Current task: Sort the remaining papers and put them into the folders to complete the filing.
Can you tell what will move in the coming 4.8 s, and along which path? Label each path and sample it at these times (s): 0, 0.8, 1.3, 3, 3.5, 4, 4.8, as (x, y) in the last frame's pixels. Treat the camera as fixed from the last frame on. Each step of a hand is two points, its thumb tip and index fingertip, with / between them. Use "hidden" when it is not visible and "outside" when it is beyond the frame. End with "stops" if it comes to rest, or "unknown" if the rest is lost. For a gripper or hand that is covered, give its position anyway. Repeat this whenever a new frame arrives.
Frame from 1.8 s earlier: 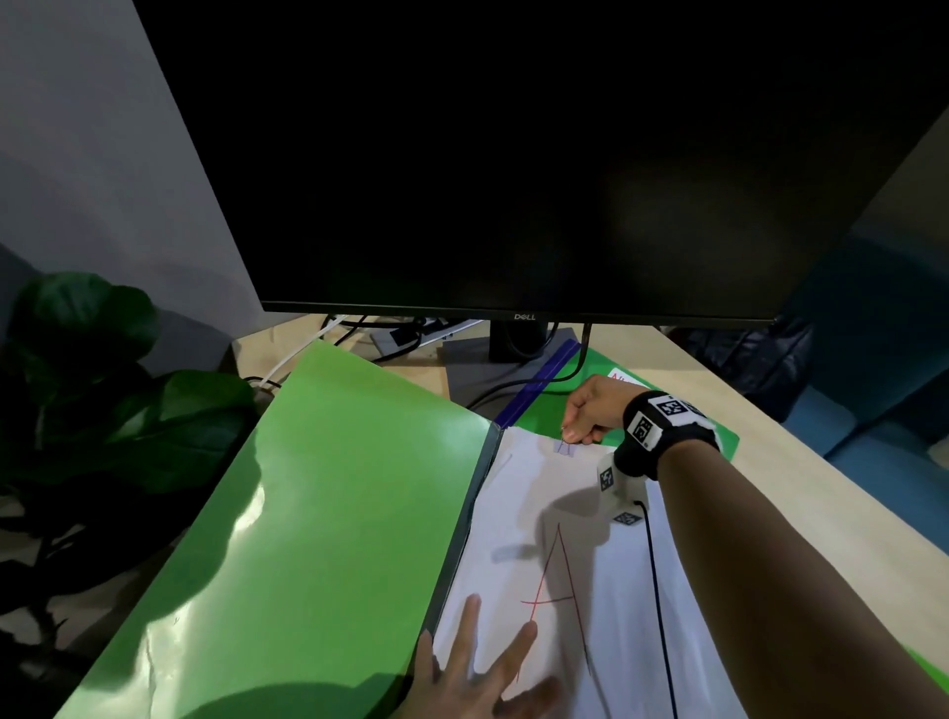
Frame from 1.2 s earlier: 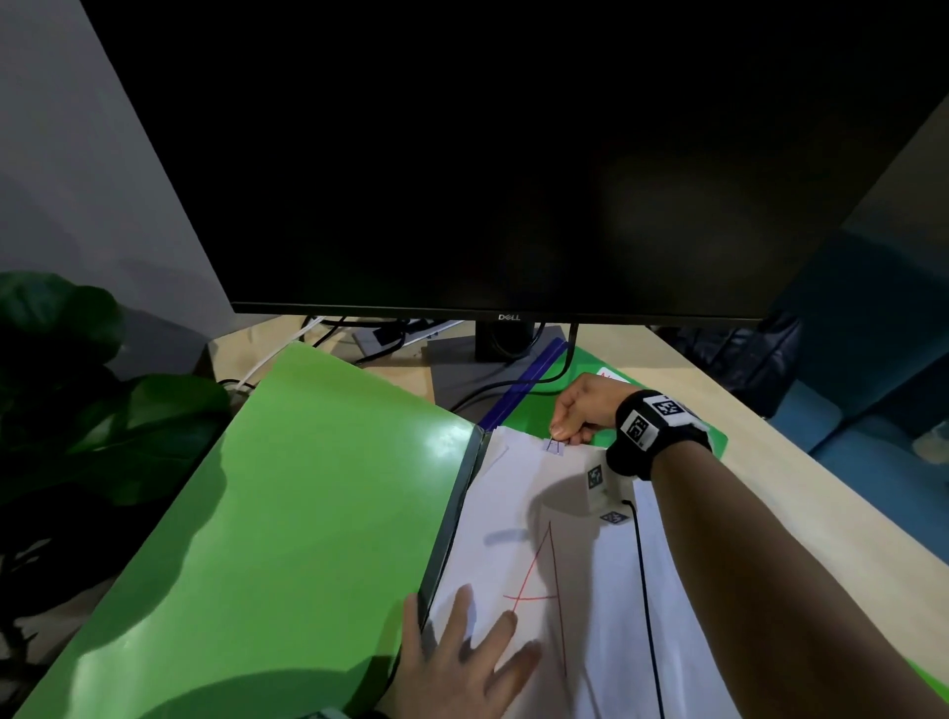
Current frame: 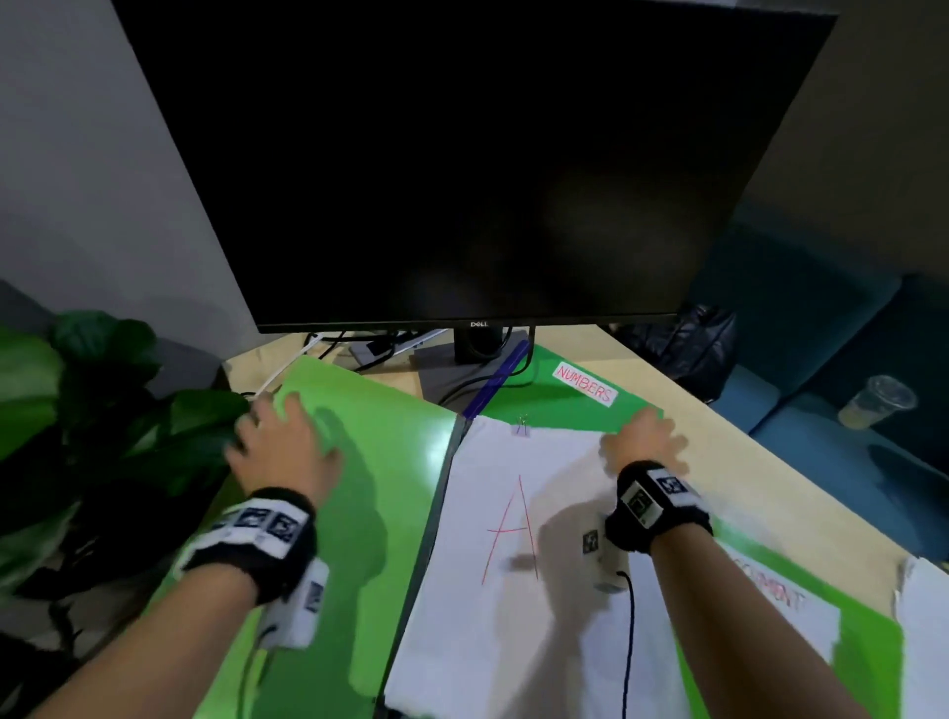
light green LETTERS folder: (408, 556) (481, 627) (539, 640) (539, 640) (474, 610) (445, 618) outside
paper stack marked 1: hidden outside outside (828, 548) (582, 614) (553, 673) (786, 505)
left hand: (344, 451)/(295, 401) (515, 547)/(503, 513) outside unknown
right hand: (613, 435)/(642, 417) (677, 595)/(671, 615) outside (861, 607)/(838, 593) (678, 631)/(677, 627) (635, 681)/(650, 663) (930, 559)/(918, 558)

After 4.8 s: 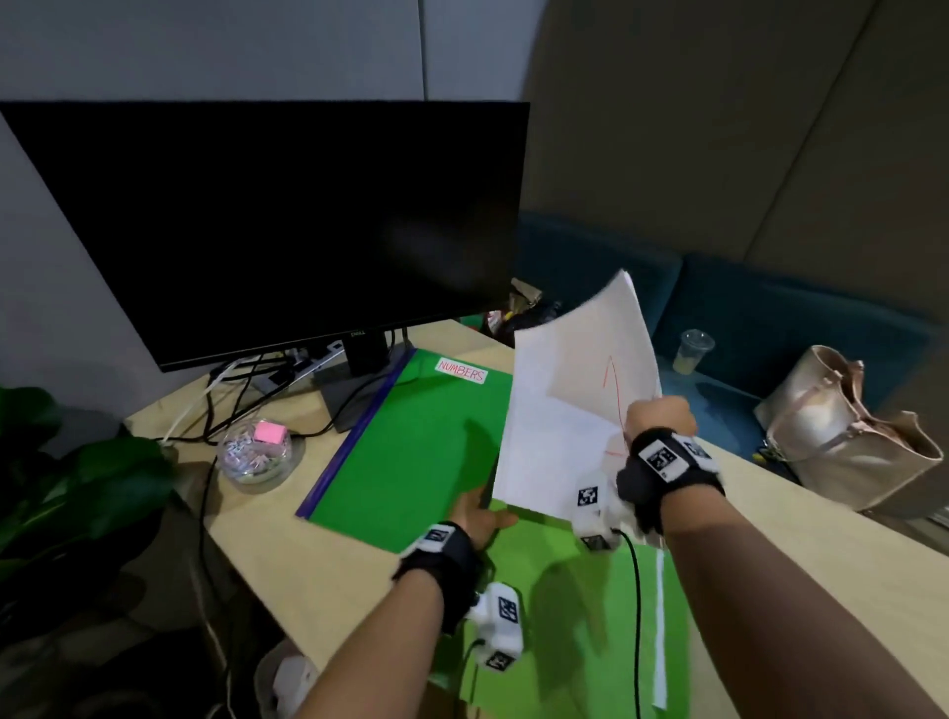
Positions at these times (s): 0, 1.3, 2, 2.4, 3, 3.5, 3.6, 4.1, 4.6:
light green LETTERS folder: (575, 623) (648, 500) stops
dark green NUMBERS folder: (415, 452) (506, 423) (615, 573) (457, 605) (441, 572) (421, 555) stops
paper stack marked 1: (581, 408) (618, 491) (730, 316) (690, 333) (536, 546) (530, 539) (526, 541) (520, 536) (520, 536)
left hand: (514, 522)/(507, 502) (462, 395)/(468, 390) (575, 474)/(570, 482) (349, 565)/(346, 503) (261, 623)/(227, 593) (232, 530)/(207, 522) (223, 475)/(228, 473) (263, 445)/(259, 451) (261, 450)/(256, 458)
right hand: (650, 412)/(652, 417) (664, 524)/(663, 526) (796, 380)/(784, 356) (776, 371)/(760, 351) (604, 520)/(605, 525) (551, 492)/(602, 470) (525, 478)/(562, 444) (475, 495)/(499, 470) (484, 484)/(495, 471)

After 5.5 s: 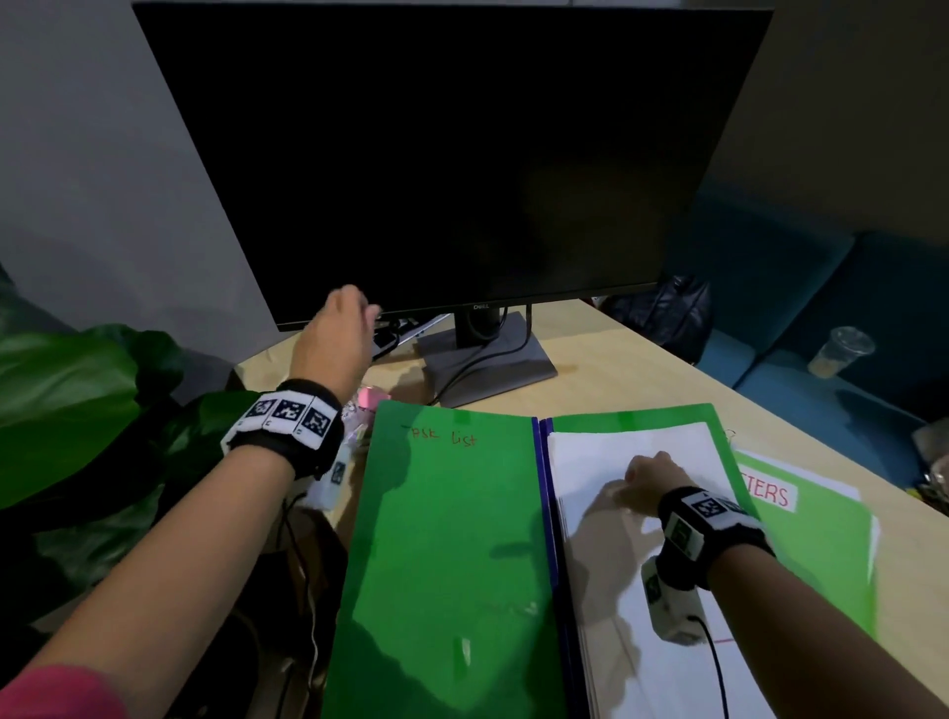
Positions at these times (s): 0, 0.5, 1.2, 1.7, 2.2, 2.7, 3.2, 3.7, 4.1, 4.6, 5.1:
paper stack marked 1: (645, 563) (645, 563) (638, 532) (632, 538) (625, 535) (629, 534) (629, 532) (630, 533) (631, 537) (622, 539) (634, 548)
small lilac binder clip: hidden (634, 448) (655, 455) (613, 414) (597, 409) (589, 408) (596, 398) (586, 398) (583, 398) (581, 394) (608, 386)
left hand: (374, 306)/(363, 312) (627, 441)/(615, 443) (548, 447)/(558, 440) (609, 403)/(609, 403) (593, 407)/(591, 401) (579, 419)/(584, 402) (595, 398)/(593, 396) (567, 398)/(568, 395) (565, 401)/(570, 385) (578, 390)/(576, 388) (570, 426)/(556, 406)
right hand: (621, 489)/(635, 482) (630, 423)/(625, 424) (646, 446)/(638, 445) (622, 405)/(618, 403) (610, 402)/(607, 405) (602, 398)/(601, 405) (599, 391)/(601, 399) (593, 398)/(592, 405) (596, 392)/(595, 399) (588, 379)/(586, 388) (608, 379)/(618, 383)

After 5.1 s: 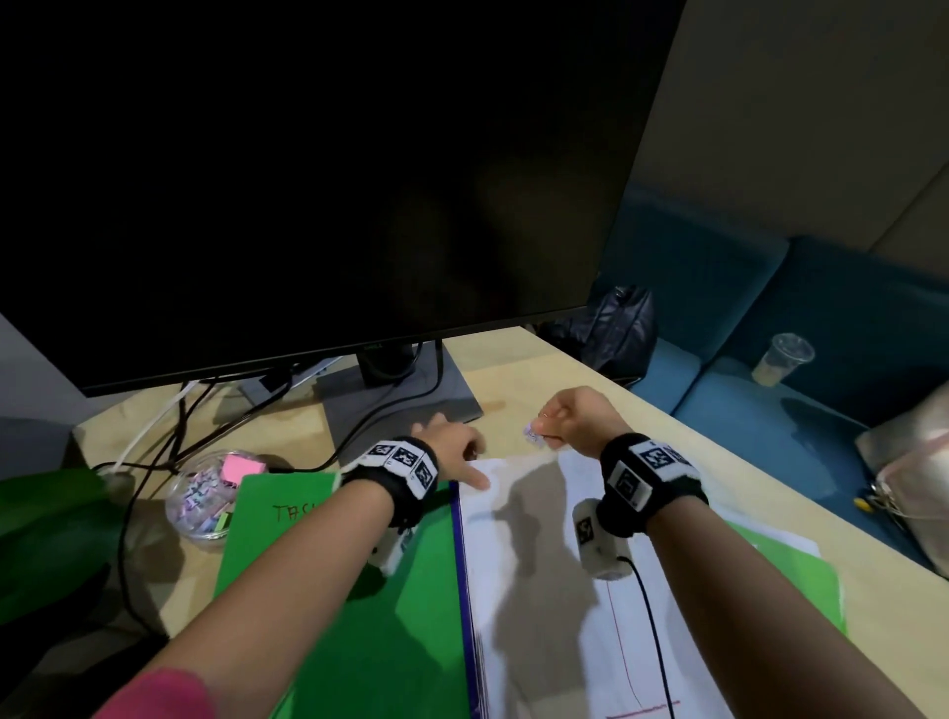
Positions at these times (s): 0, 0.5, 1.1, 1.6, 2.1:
dark green NUMBERS folder: (442, 608) (442, 608) (442, 608) outside (670, 694)
small lilac binder clip: (534, 434) (504, 456) (495, 458) (495, 458) hidden
left hand: (492, 485)/(478, 457) (490, 482)/(483, 461) (247, 558)/(153, 573) (634, 574)/(613, 578) outside/(541, 610)
right hand: (534, 426)/(545, 430) (507, 436)/(500, 442) (649, 534)/(706, 523) (779, 662)/(809, 694) (923, 707)/outside

